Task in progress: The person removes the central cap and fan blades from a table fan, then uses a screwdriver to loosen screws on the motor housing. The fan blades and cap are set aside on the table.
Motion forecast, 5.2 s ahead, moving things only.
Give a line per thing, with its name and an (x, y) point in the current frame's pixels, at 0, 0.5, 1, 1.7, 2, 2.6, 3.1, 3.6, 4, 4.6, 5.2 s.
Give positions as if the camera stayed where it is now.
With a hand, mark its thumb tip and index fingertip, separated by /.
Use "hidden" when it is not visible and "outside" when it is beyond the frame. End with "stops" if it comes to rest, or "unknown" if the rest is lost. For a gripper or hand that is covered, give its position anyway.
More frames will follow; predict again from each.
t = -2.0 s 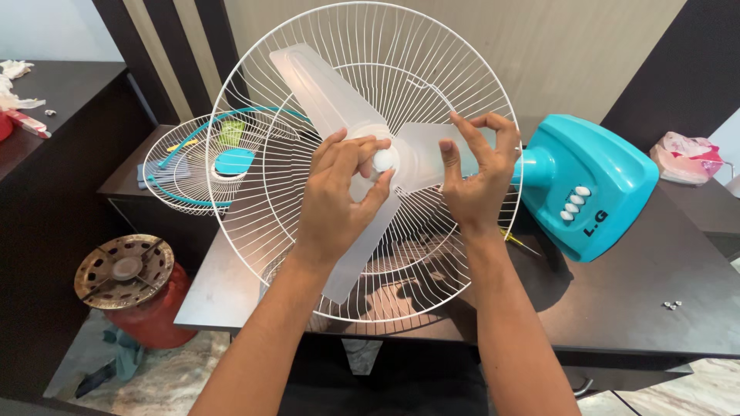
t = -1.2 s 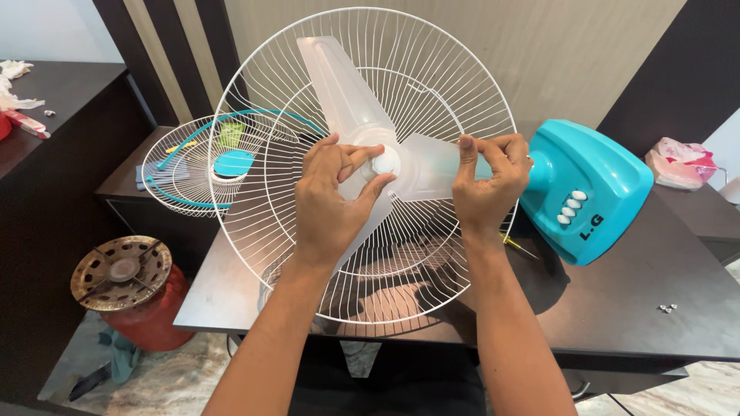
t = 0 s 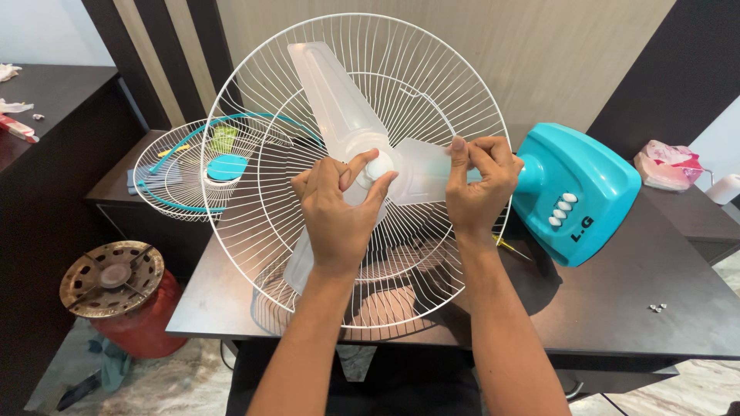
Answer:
yellow screwdriver: (502, 243) (502, 243) (502, 243) (502, 243) (502, 243) (533, 148) (451, 146) (448, 159) (490, 155) (499, 248) (498, 241)
left hand: (396, 176)/(363, 175) (398, 187)/(366, 158) (401, 181)/(380, 163) (400, 183)/(381, 155) (394, 187)/(379, 152) (398, 233)/(345, 180) (386, 238)/(331, 186) (384, 239)/(333, 186) (383, 241)/(332, 186) (384, 237)/(335, 179) (377, 236)/(327, 178)
right hand: (451, 139)/(449, 151) (451, 140)/(450, 151) (454, 141)/(449, 152) (535, 171)/(535, 160) (511, 235)/(518, 205) (532, 176)/(553, 159) (445, 144)/(480, 131) (440, 153)/(469, 147) (481, 152)/(521, 135) (494, 249)/(499, 241) (511, 172)/(513, 166)

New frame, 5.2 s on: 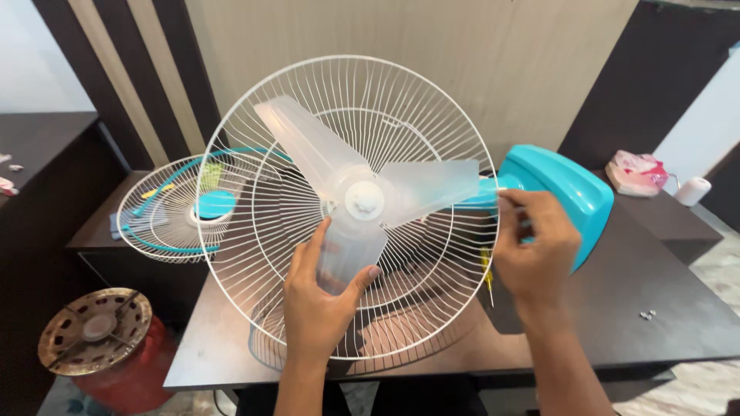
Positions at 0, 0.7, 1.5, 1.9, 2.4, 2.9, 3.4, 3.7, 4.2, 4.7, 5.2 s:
white round blade cap: (364, 201) (379, 199) (380, 202) stops
left hand: (380, 271)/(328, 218) (398, 218)/(375, 181) (391, 212)/(378, 192) (391, 217)/(380, 196) (394, 206)/(377, 198) (394, 212)/(381, 198) (391, 207)/(347, 184) (392, 209)/(360, 196) (389, 216)/(364, 208) (398, 219)/(367, 203) (389, 214)/(368, 197)
right hand: (503, 201)/(504, 196) (398, 188)/(409, 163) (401, 193)/(408, 169) (400, 194)/(404, 168) (400, 197)/(405, 170) (401, 197)/(405, 172) (401, 195)/(408, 170) (401, 197)/(409, 172) (422, 183)/(423, 178) (401, 200)/(416, 190) (402, 200)/(413, 187)

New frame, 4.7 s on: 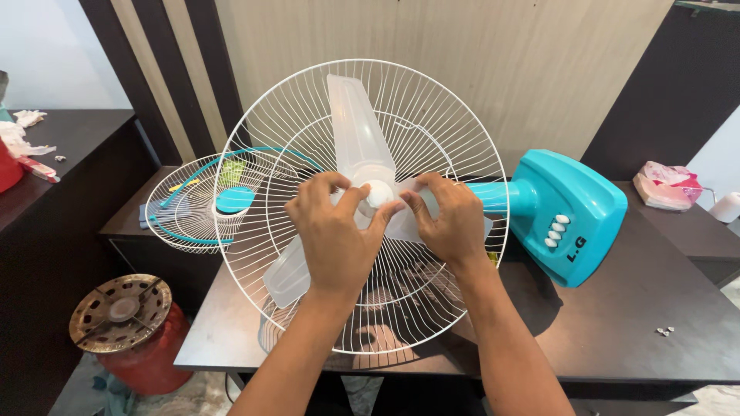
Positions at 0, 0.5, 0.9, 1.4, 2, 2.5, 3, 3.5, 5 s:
left hand: (397, 209)/(368, 193) (390, 205)/(370, 187) (390, 209)/(373, 186) (391, 205)/(375, 189) (396, 203)/(365, 194) (390, 204)/(373, 196) (388, 211)/(378, 180) (388, 206)/(376, 187) (353, 191)/(356, 193)
right hand: (402, 192)/(418, 183) (404, 192)/(414, 180) (406, 193)/(413, 179) (403, 194)/(411, 180) (403, 195)/(412, 178) (404, 195)/(412, 179) (403, 195)/(413, 179) (404, 195)/(413, 179) (409, 206)/(396, 179)

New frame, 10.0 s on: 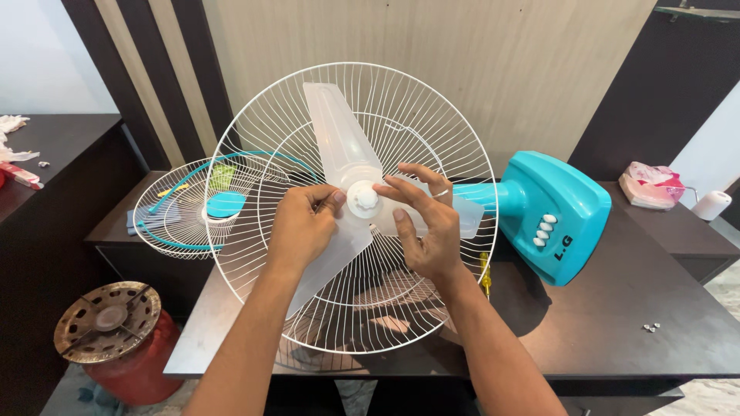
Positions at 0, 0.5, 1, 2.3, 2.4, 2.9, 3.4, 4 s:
right hand: (396, 209)/(387, 178) (397, 209)/(388, 179) (399, 207)/(388, 179) (403, 207)/(388, 189) (404, 207)/(388, 188) (407, 205)/(386, 190) (408, 206)/(385, 192) (423, 203)/(404, 176)

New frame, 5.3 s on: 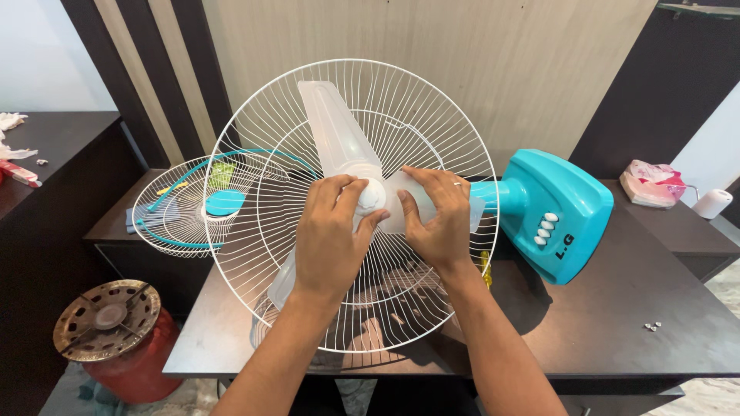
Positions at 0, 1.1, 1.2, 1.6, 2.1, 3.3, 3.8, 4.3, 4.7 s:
white round blade cap: (370, 196) (401, 207) (423, 213) (629, 240) (652, 293) (637, 301) stops
left hand: (385, 215)/(365, 181) (384, 203)/(406, 224) (415, 208)/(427, 212) (562, 321)/(552, 296) (570, 339)/(557, 324) (346, 242)/(337, 232) (359, 192)/(328, 191) (359, 196)/(348, 190) (359, 197)/(349, 193)
right hand: (400, 194)/(404, 169) (386, 226)/(406, 195) (407, 233)/(430, 204) (605, 258)/(677, 229) (647, 306)/(693, 261) (454, 169)/(459, 154) (471, 178)/(466, 176) (401, 223)/(397, 206) (380, 242)/(382, 228)

